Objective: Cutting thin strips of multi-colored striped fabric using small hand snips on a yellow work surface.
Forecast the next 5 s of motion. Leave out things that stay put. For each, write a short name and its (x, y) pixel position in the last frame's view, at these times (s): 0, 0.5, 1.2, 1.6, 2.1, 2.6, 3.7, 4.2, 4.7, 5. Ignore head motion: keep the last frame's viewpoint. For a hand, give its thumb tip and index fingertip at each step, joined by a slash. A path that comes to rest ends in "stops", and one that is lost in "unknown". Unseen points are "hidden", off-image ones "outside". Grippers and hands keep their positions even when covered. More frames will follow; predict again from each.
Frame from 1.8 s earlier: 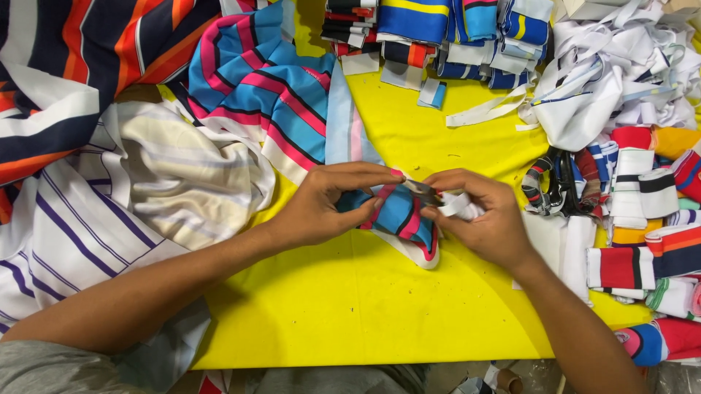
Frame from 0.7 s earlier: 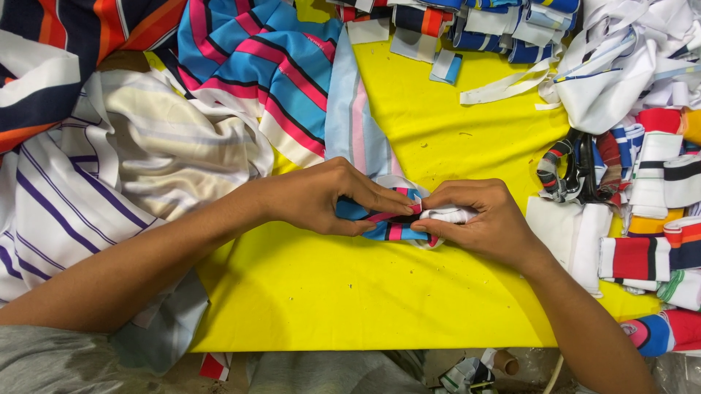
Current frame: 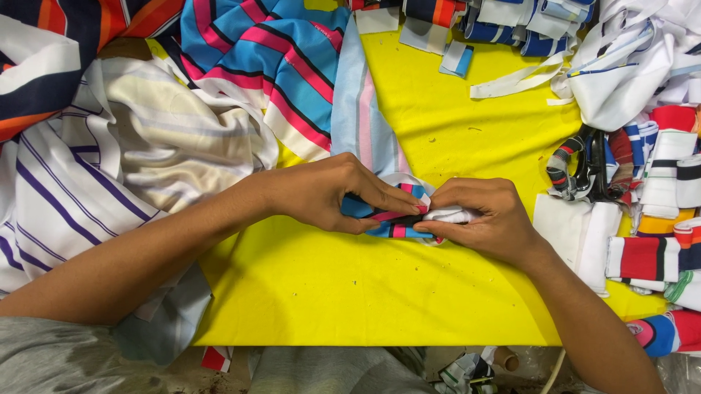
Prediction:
small snips with white-wrapped handle: (434, 217) (431, 216) (431, 217) (430, 217) (432, 215) (429, 217) (433, 213) (443, 182) (507, 195) (473, 235)
left hand: (374, 228)/(419, 216) (374, 231)/(420, 216) (374, 231)/(420, 218) (375, 231)/(421, 218) (375, 231)/(422, 216) (374, 231)/(421, 218) (376, 225)/(422, 203) (386, 179)/(412, 146) (372, 208)/(384, 152) (349, 180)/(373, 143)
right hand: (419, 224)/(422, 215) (417, 224)/(420, 216) (415, 225)/(418, 217) (413, 226)/(415, 216) (416, 224)/(422, 213) (414, 227)/(414, 214) (417, 222)/(423, 206) (425, 175)/(431, 169) (464, 203)/(474, 204) (448, 240)/(453, 246)

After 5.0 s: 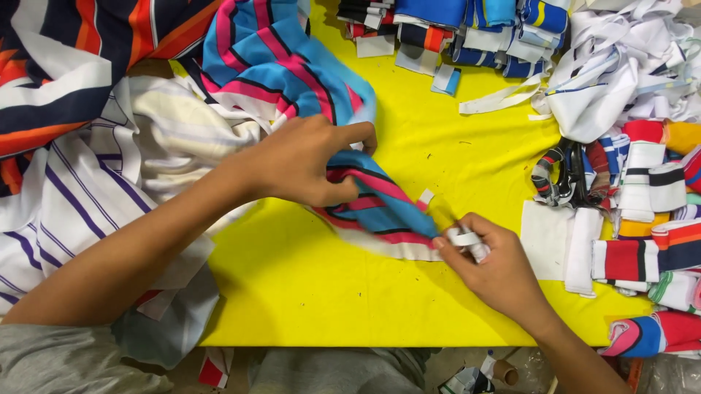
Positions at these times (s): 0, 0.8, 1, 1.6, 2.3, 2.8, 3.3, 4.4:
small snips with white-wrapped handle: (466, 236) (487, 181) (500, 172) (478, 177) (464, 200) (450, 207) (446, 206) (440, 207)
left hand: (351, 183)/(373, 151) (386, 198)/(402, 172) (418, 192)/(441, 171) (408, 173)/(441, 151) (397, 203)/(438, 174) (392, 214)/(439, 191) (393, 216)/(439, 195) (395, 216)/(441, 198)
right hand: (442, 241)/(448, 247) (440, 177)/(460, 190) (447, 170)/(477, 187) (437, 188)/(458, 191) (463, 202)/(451, 189) (443, 216)/(435, 199) (433, 213)/(423, 208) (427, 216)/(417, 210)

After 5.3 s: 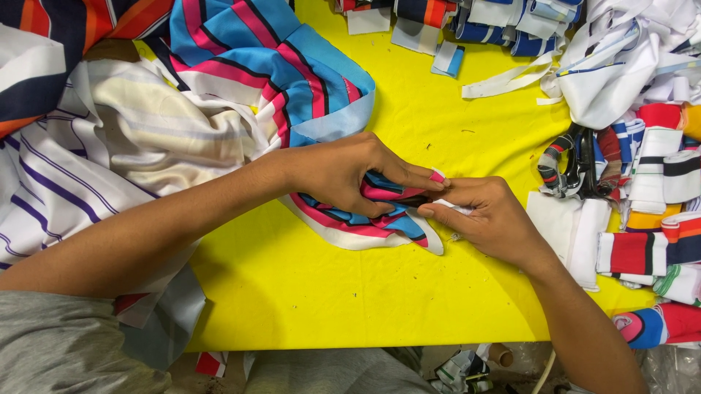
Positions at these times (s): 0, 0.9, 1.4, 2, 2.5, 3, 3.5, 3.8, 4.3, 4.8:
blue and pink striped fabric: (305, 109) (305, 110) (306, 111) (304, 112) (308, 105) (305, 105) (280, 153) (281, 162) stops
small snips with white-wrapped handle: (436, 202) (433, 202) (432, 203) (434, 202) (462, 189) (502, 169) (477, 184) (479, 192) (468, 182) (476, 181)
left hand: (392, 212)/(443, 186) (396, 213)/(443, 182) (396, 212)/(443, 179) (396, 216)/(447, 164) (408, 165)/(445, 103) (401, 178)/(374, 147) (414, 195)/(389, 167) (432, 213)/(437, 139) (411, 175)/(433, 161) (409, 169)/(428, 142)
right hand: (423, 212)/(412, 203) (420, 211)/(410, 199) (419, 211)/(411, 201) (422, 209)/(415, 191) (427, 201)/(435, 165) (480, 172)/(470, 180) (446, 185)/(459, 192) (439, 203)/(458, 209) (434, 185)/(449, 187) (442, 181)/(453, 182)

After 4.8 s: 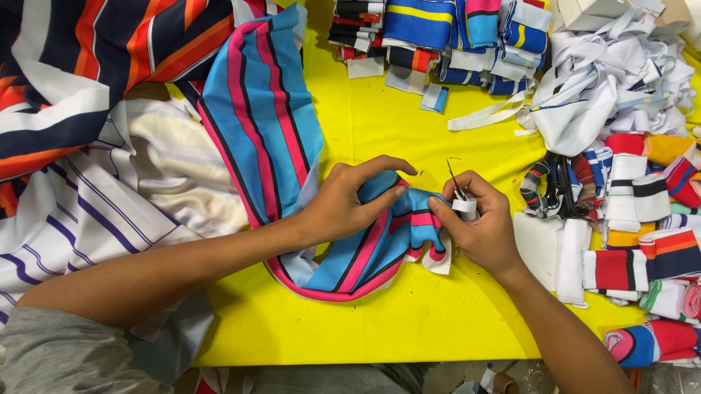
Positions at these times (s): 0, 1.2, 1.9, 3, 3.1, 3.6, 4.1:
small snips with white-wrapped handle: (462, 200) (468, 207) (455, 216) (466, 216) (456, 220) (440, 222) (468, 205)
left hand: (402, 188)/(417, 165) (402, 202)/(424, 182) (399, 206)/(419, 172) stops
right hand: (432, 200)/(442, 201) (456, 220)/(453, 210) (449, 225)/(443, 202) (449, 227)/(443, 209) (445, 230)/(438, 213) (434, 225)/(426, 214) (466, 210)/(447, 197)

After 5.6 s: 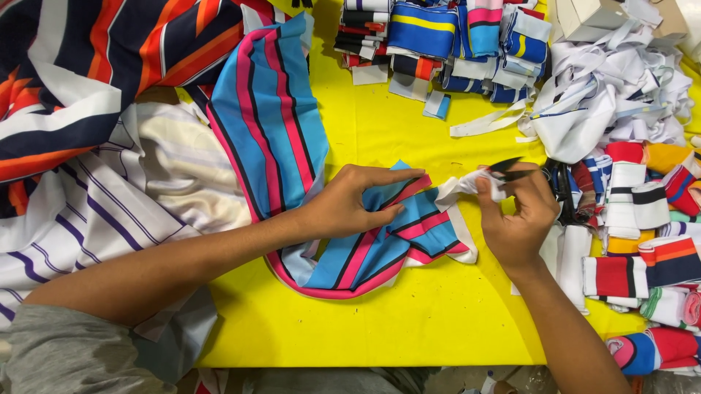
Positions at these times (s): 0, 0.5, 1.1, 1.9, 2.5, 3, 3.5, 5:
small snips with white-wrapped handle: (494, 177) (483, 165) (489, 170) (486, 162) (485, 161) (492, 171) (504, 166) (476, 214)
left hand: (402, 210)/(424, 172) (403, 209)/(425, 170) (404, 209)/(426, 168) (405, 200)/(420, 183) (406, 203)/(421, 186) (406, 203)/(420, 188) (401, 200)/(416, 190) (409, 209)/(435, 201)
right hand: (476, 176)/(485, 177) (467, 175)/(481, 174) (468, 183)/(486, 175) (479, 176)/(483, 168) (478, 171)/(487, 168) (465, 183)/(492, 168) (500, 184)/(509, 171) (433, 217)/(441, 212)

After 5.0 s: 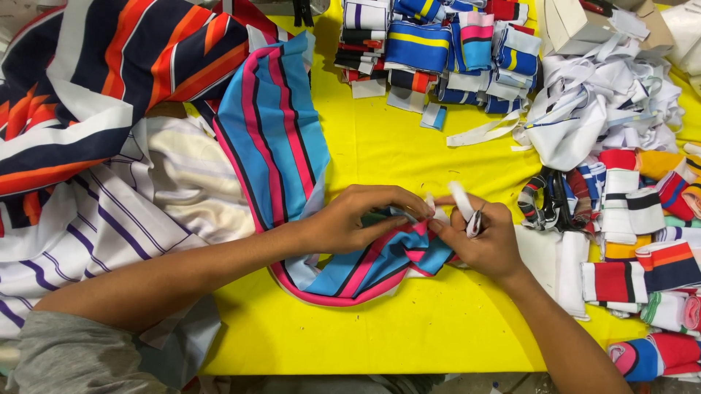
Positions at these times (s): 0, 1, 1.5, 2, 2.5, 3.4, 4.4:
small snips with white-wrapped handle: (473, 221) (470, 218) (467, 206) (467, 206) (462, 193) (472, 193) (490, 184)
left hand: (408, 216)/(432, 207) (413, 226)/(408, 213) (386, 211)/(418, 211) (401, 199)/(421, 184) (397, 192)/(391, 196) (389, 175)/(412, 146) (401, 200)/(418, 160)
right hand: (432, 224)/(440, 219) (441, 216)/(443, 213) (434, 206)/(441, 194) (436, 204)/(439, 194) (447, 195)/(442, 199) (457, 179)/(456, 212) (457, 174)/(452, 173)

